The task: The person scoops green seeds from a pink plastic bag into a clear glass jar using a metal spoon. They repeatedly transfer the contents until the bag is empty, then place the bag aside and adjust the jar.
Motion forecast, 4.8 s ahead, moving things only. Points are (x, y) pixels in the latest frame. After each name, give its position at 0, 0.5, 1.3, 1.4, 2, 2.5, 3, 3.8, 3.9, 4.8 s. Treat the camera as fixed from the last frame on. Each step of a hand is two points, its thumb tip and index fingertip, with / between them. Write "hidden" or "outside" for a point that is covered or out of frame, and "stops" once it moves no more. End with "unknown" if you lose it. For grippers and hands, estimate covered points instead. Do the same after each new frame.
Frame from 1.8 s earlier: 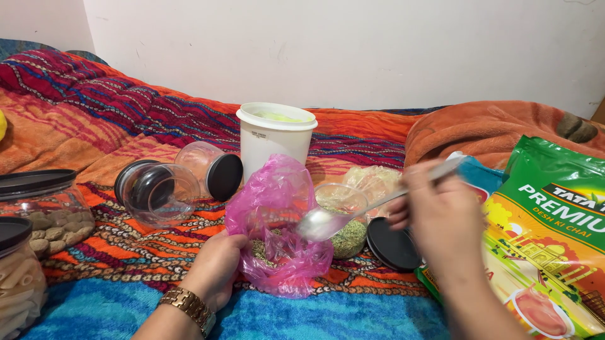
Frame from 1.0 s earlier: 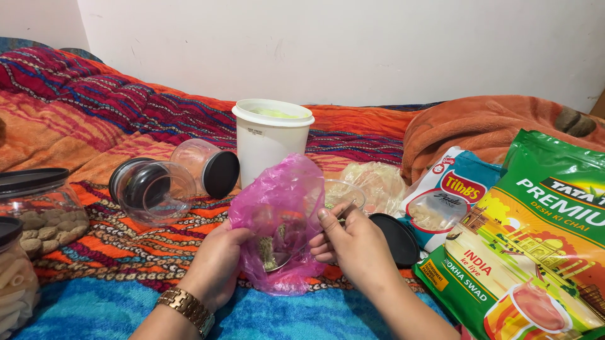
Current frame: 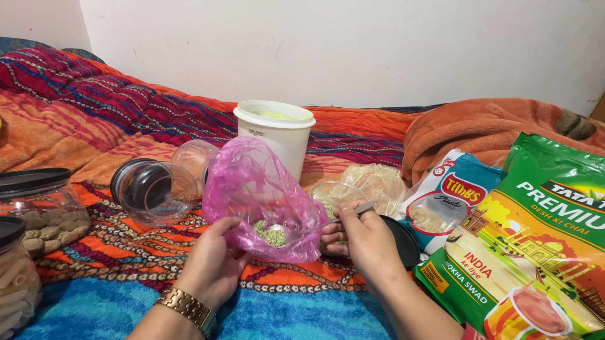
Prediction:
pink plastic bag: (259, 202) (260, 204) (250, 194) (253, 194) (252, 192) (251, 196) (225, 205) stops
metal spoon: (314, 226) (317, 225) (341, 197) (359, 187) (384, 181) (384, 180) (378, 183) (385, 181) (384, 183) (381, 186)
left hand: (239, 220)/(241, 215) (244, 228)/(244, 225) (235, 217)/(239, 214) (237, 217)/(237, 216) (237, 218)/(236, 215) (238, 207)/(201, 208) (293, 261)/(292, 265) (329, 197)/(325, 198) (320, 211)/(314, 215) (321, 214)/(312, 230)
right hand: (342, 204)/(336, 217) (345, 204)/(335, 216) (375, 186)/(363, 191) (398, 175)/(386, 183) (405, 172)/(397, 177) (415, 170)/(402, 176) (408, 173)/(394, 179) (415, 173)/(401, 180) (413, 174)/(399, 181) (407, 177)/(394, 183)

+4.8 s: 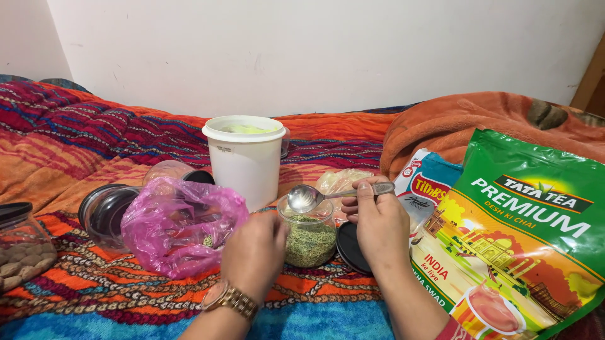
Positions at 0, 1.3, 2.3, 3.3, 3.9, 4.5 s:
pink plastic bag: (181, 227) (209, 224) (226, 228) (227, 229) (220, 225) (220, 226)
metal spoon: (340, 195) (284, 209) (261, 248) (266, 251) (277, 241) (322, 200)
left hand: (286, 227)/(278, 244) (197, 228)/(195, 234) (222, 250)/(219, 244) (217, 240)/(209, 248) (206, 236)/(201, 246) (208, 237)/(200, 250)
right hand: (365, 183)/(353, 190) (310, 203)/(303, 211) (273, 234)/(276, 248) (289, 232)/(288, 243) (300, 226)/(294, 234) (349, 189)/(344, 195)

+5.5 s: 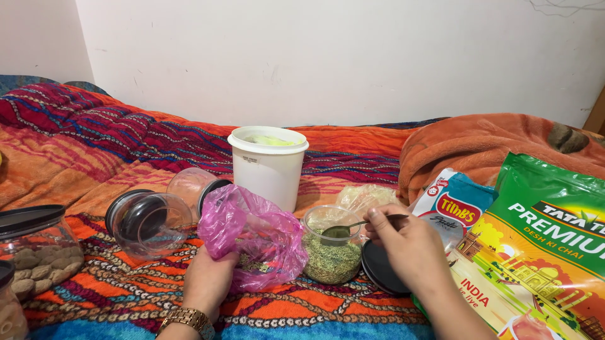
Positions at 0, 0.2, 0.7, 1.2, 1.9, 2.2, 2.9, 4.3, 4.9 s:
metal spoon: (362, 224) (362, 217) (366, 220) (376, 222) (354, 223) (352, 221) (368, 205) (297, 262) (296, 268)
left hand: (235, 256)/(230, 257) (236, 255)/(230, 256) (237, 254)/(231, 257) (236, 255)/(232, 256) (237, 254)/(231, 255) (236, 255)/(231, 254) (239, 251)/(233, 256) (252, 253)/(242, 243) (241, 254)/(241, 243)
right hand: (371, 211)/(365, 221) (371, 211)/(364, 216) (378, 209)/(369, 215) (389, 207)/(381, 220) (365, 214)/(357, 220) (363, 215)/(355, 221) (386, 199)/(374, 199) (311, 249)/(310, 261) (313, 249)/(308, 265)

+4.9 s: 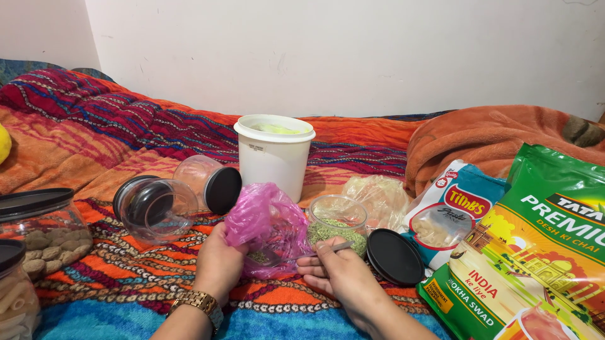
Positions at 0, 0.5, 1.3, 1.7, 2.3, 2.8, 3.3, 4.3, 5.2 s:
metal spoon: (302, 256) (301, 254) (320, 239) (374, 202) (379, 192) (311, 246) (312, 244) (301, 251) (303, 253)
left hand: (248, 241)/(248, 230) (244, 245)/(236, 240) (242, 242)/(233, 238) (244, 241)/(235, 236) (243, 242)/(234, 237) (255, 243)/(239, 237) (257, 250)/(236, 238) (246, 239)/(243, 222) (258, 241)/(263, 227)
right hand: (320, 238)/(315, 253) (322, 240)/(318, 249) (344, 225)/(337, 234) (403, 195)/(396, 199) (399, 184)/(395, 190) (314, 240)/(321, 248) (313, 238)/(321, 244) (310, 245)/(315, 253) (312, 242)/(312, 254)

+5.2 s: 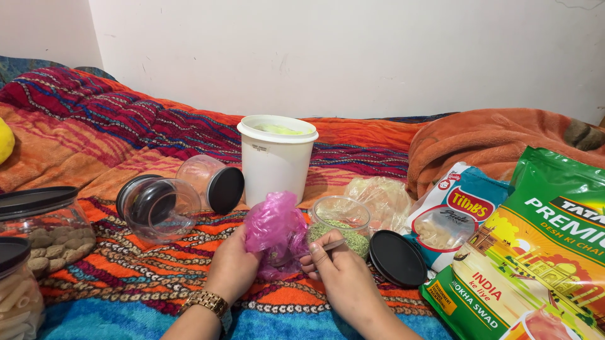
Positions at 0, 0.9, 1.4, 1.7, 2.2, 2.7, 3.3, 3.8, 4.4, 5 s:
pink plastic bag: (276, 233) (268, 226) (262, 226) (263, 227) (266, 229) stops
metal spoon: (304, 254) (312, 249) (300, 256) (304, 255) (293, 261) (294, 262) (317, 241) (305, 253) (307, 252) (311, 250)
left hand: (260, 241)/(264, 228) (254, 240)/(243, 236) (259, 244)/(248, 259) (255, 248)/(247, 255) (257, 237)/(243, 235) (249, 239)/(241, 234) (252, 237)/(238, 237) (260, 232)/(252, 226) (273, 230)/(267, 218) (250, 232)/(249, 225)
right hand: (314, 243)/(313, 255) (334, 229)/(329, 249) (314, 242)/(313, 253) (320, 237)/(320, 253) (304, 247)/(307, 258) (305, 248)/(310, 259) (333, 228)/(332, 247) (313, 245)/(313, 255) (318, 242)/(316, 251) (325, 239)/(323, 247)

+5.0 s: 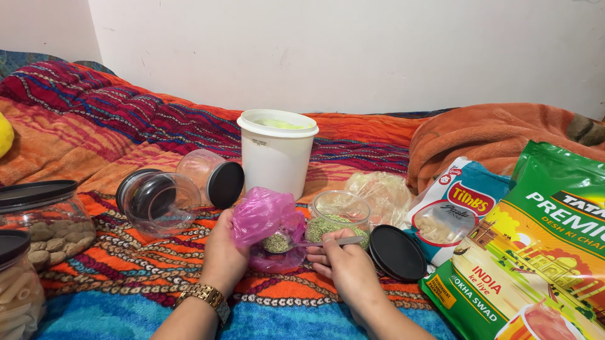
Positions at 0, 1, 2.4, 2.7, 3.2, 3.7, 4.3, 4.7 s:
pink plastic bag: (269, 225) (265, 223) (263, 223) (266, 225) (273, 227) (260, 221) (260, 222) (252, 218)
metal spoon: (312, 244) (315, 241) (329, 228) (309, 244) (309, 247) (307, 247) (313, 245) (327, 236)
left hand: (252, 226)/(251, 219) (245, 221)/(243, 216) (245, 219)/(239, 216) (250, 223)/(248, 214) (268, 230)/(267, 215) (246, 221)/(248, 207) (243, 221)/(244, 207) (243, 222)/(243, 210)
right hand: (326, 233)/(324, 241) (335, 226)/(333, 238) (344, 215)/(342, 226) (316, 238)/(320, 243) (316, 241)/(318, 249) (313, 243)/(316, 250) (321, 237)/(320, 246) (340, 227)/(336, 234)

